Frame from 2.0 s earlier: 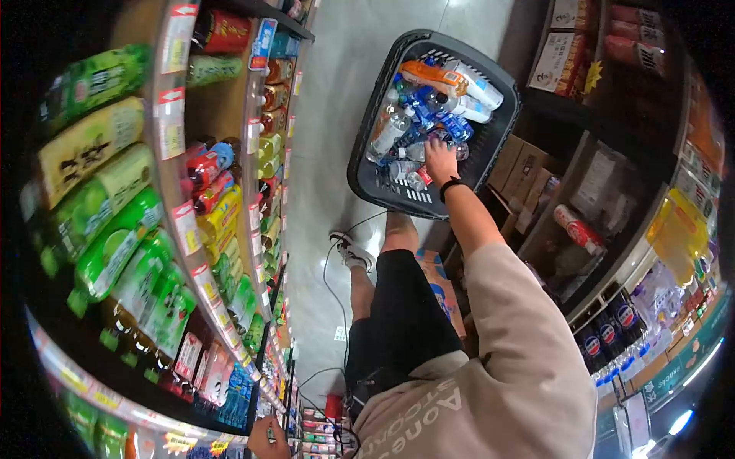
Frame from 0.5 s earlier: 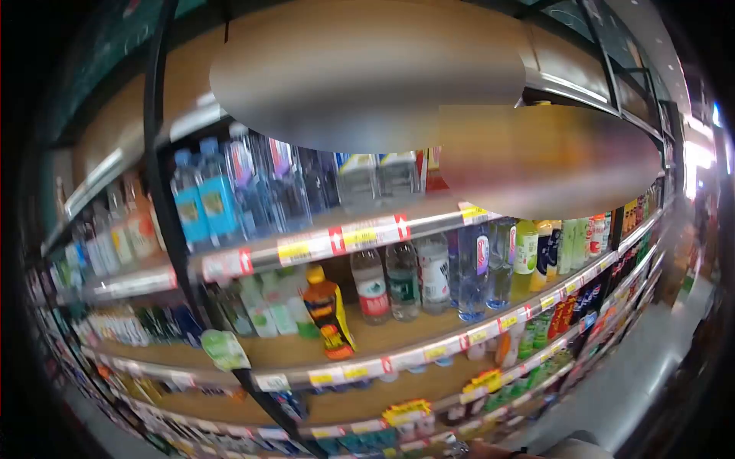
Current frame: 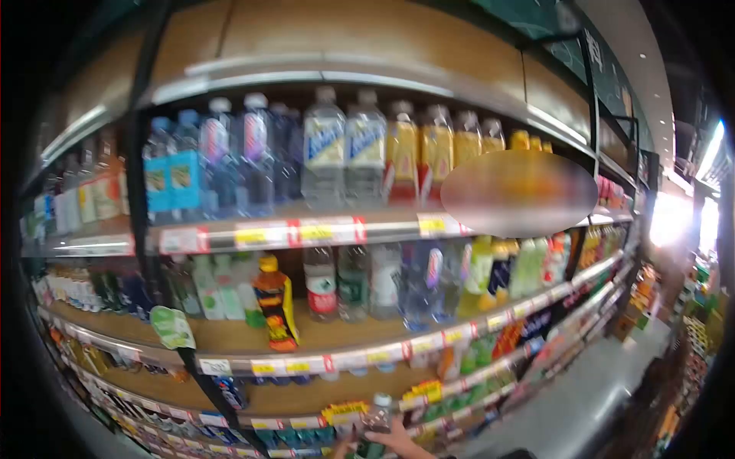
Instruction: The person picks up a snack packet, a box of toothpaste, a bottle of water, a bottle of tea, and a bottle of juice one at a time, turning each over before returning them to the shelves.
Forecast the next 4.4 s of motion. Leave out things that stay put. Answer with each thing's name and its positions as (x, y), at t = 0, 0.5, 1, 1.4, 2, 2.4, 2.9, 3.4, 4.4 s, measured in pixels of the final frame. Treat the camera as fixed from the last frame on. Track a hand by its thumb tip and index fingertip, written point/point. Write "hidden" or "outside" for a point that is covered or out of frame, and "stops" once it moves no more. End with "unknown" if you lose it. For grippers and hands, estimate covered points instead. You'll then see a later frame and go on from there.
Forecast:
clear water bottle with green label and white cap: (374, 431) (383, 418) (387, 405) (386, 413) (390, 412) (392, 413) (396, 415) (410, 415) (467, 410)
left hand: outside/(350, 439) outside/(361, 438) (400, 455)/(390, 432) outside/(391, 440) outside/(397, 443) outside/(396, 443) outside/(401, 445) outside/(414, 446) (475, 455)/(464, 439)
right hand: (369, 435)/(368, 423) (377, 420)/(377, 400) (401, 397)/(377, 381) (388, 404)/(376, 385) (393, 403)/(381, 387) (397, 402)/(384, 384) (398, 406)/(389, 387) (415, 405)/(406, 386) (479, 400)/(462, 384)

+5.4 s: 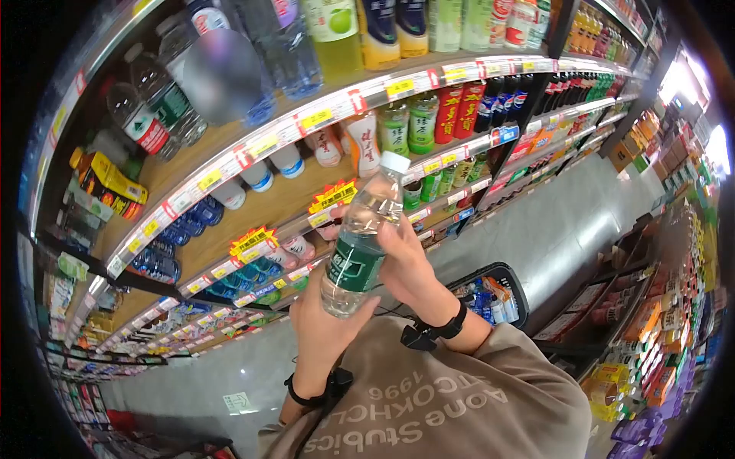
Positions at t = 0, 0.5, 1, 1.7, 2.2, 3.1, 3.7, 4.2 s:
clear water bottle with green label and white cap: (362, 239) (279, 286) (218, 339) (218, 375) (219, 371) (220, 361) (195, 356) (200, 308)
left hand: (375, 299)/(340, 266) (286, 361)/(264, 303) (245, 384)/(230, 323) (214, 389)/(200, 367) (214, 388)/(199, 363) (213, 378)/(207, 353) (193, 375)/(188, 351) (184, 347)/(174, 320)
right hand: (384, 217)/(360, 187) (283, 249)/(252, 244) (179, 363)/(177, 319) (225, 389)/(207, 358) (230, 387)/(211, 357) (228, 379)/(215, 350) (204, 366)/(190, 338) (194, 340)/(204, 298)

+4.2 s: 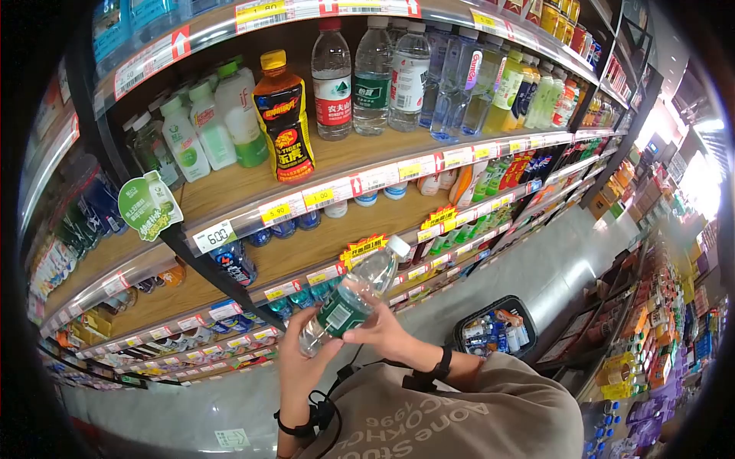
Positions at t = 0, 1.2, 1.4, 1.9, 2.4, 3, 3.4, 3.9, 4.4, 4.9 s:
clear water bottle with green label and white cap: (350, 298) (389, 91) (392, 89) (381, 89) (380, 103) stops
left hand: (339, 341)/(318, 312) (275, 365)/(269, 351) (278, 363)/(274, 351) (279, 364)/(275, 352) (266, 366)/(264, 353) (285, 332)/(288, 325) (400, 301)/(403, 289) (438, 324)/(435, 322) (507, 291)/(504, 293) (478, 320)/(473, 321)
right hand: (343, 335)/(345, 290) (371, 121)/(396, 83) (372, 114)/(405, 76) (366, 116)/(405, 78) (424, 157)/(439, 126) (458, 385)/(455, 390) (467, 351)/(464, 355) (485, 350)/(482, 353) (516, 308)/(519, 307) (509, 321)/(517, 319)

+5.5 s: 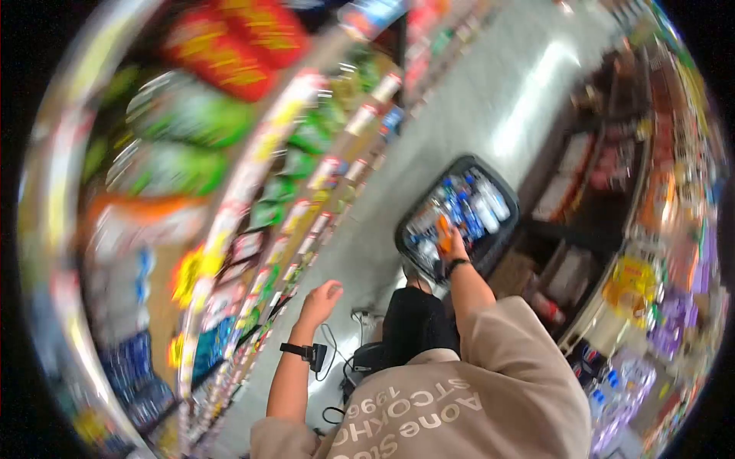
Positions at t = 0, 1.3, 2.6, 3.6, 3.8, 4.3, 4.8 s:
orange drink bottle with white and orange label: (444, 234) (250, 392) (235, 366) (244, 366) (251, 364) (243, 334) outside
left hand: (342, 292)/(338, 287) (239, 431)/(226, 419) (220, 408)/(190, 388) (257, 411)/(216, 366) (268, 422)/(228, 371) (246, 432)/(205, 398) (241, 418)/(227, 400)
right hand: (452, 223)/(442, 231) outside/(236, 432) (260, 426)/(225, 386) (269, 422)/(240, 389) (274, 438)/(240, 405) (257, 436)/(189, 393) unknown

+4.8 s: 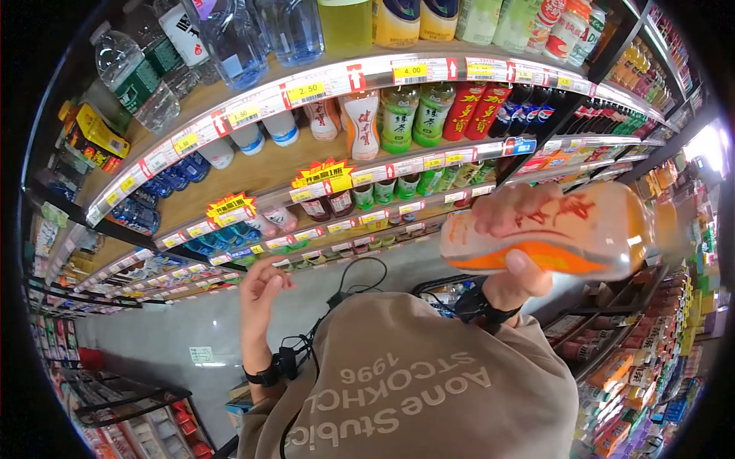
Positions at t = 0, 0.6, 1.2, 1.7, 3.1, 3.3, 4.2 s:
orange drink bottle with white and orange label: (551, 233) (514, 201) (434, 198) (460, 225) (326, 230) (288, 260) (173, 325)
right hand: (517, 262)/(534, 200) (484, 217)/(483, 186) (400, 224)/(410, 195) (393, 252)/(407, 211) (355, 220)/(326, 166) (342, 193)/(317, 169) (182, 273)/(193, 281)

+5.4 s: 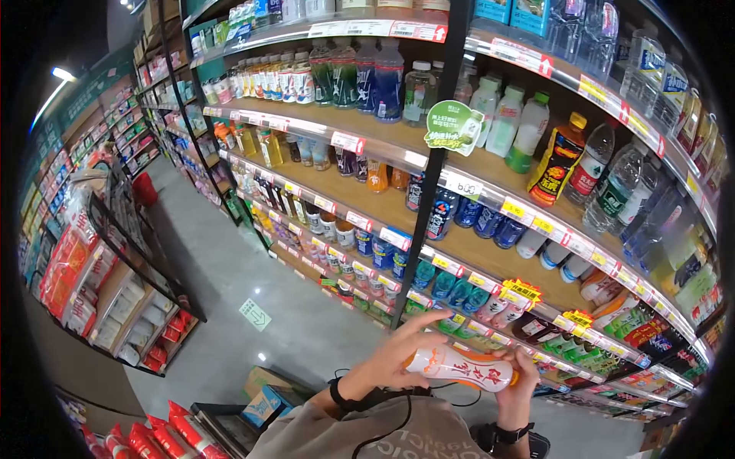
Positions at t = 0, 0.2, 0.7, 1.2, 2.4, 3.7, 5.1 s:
orange drink bottle with white and orange label: (463, 367) (468, 370) (435, 368) (425, 378) (489, 365) (544, 267) (540, 237)
left hand: (430, 388)/(448, 338) (419, 369)/(446, 329) (372, 329)/(410, 309) (397, 337)/(419, 323) (494, 387)/(510, 365) (589, 313)/(590, 298) (464, 393)/(457, 392)
right hand: (523, 354)/(507, 357) (528, 370)/(512, 373) (477, 394)/(464, 384) (464, 383)/(465, 363) (543, 368)/(565, 335) (561, 411)/(565, 398) outside

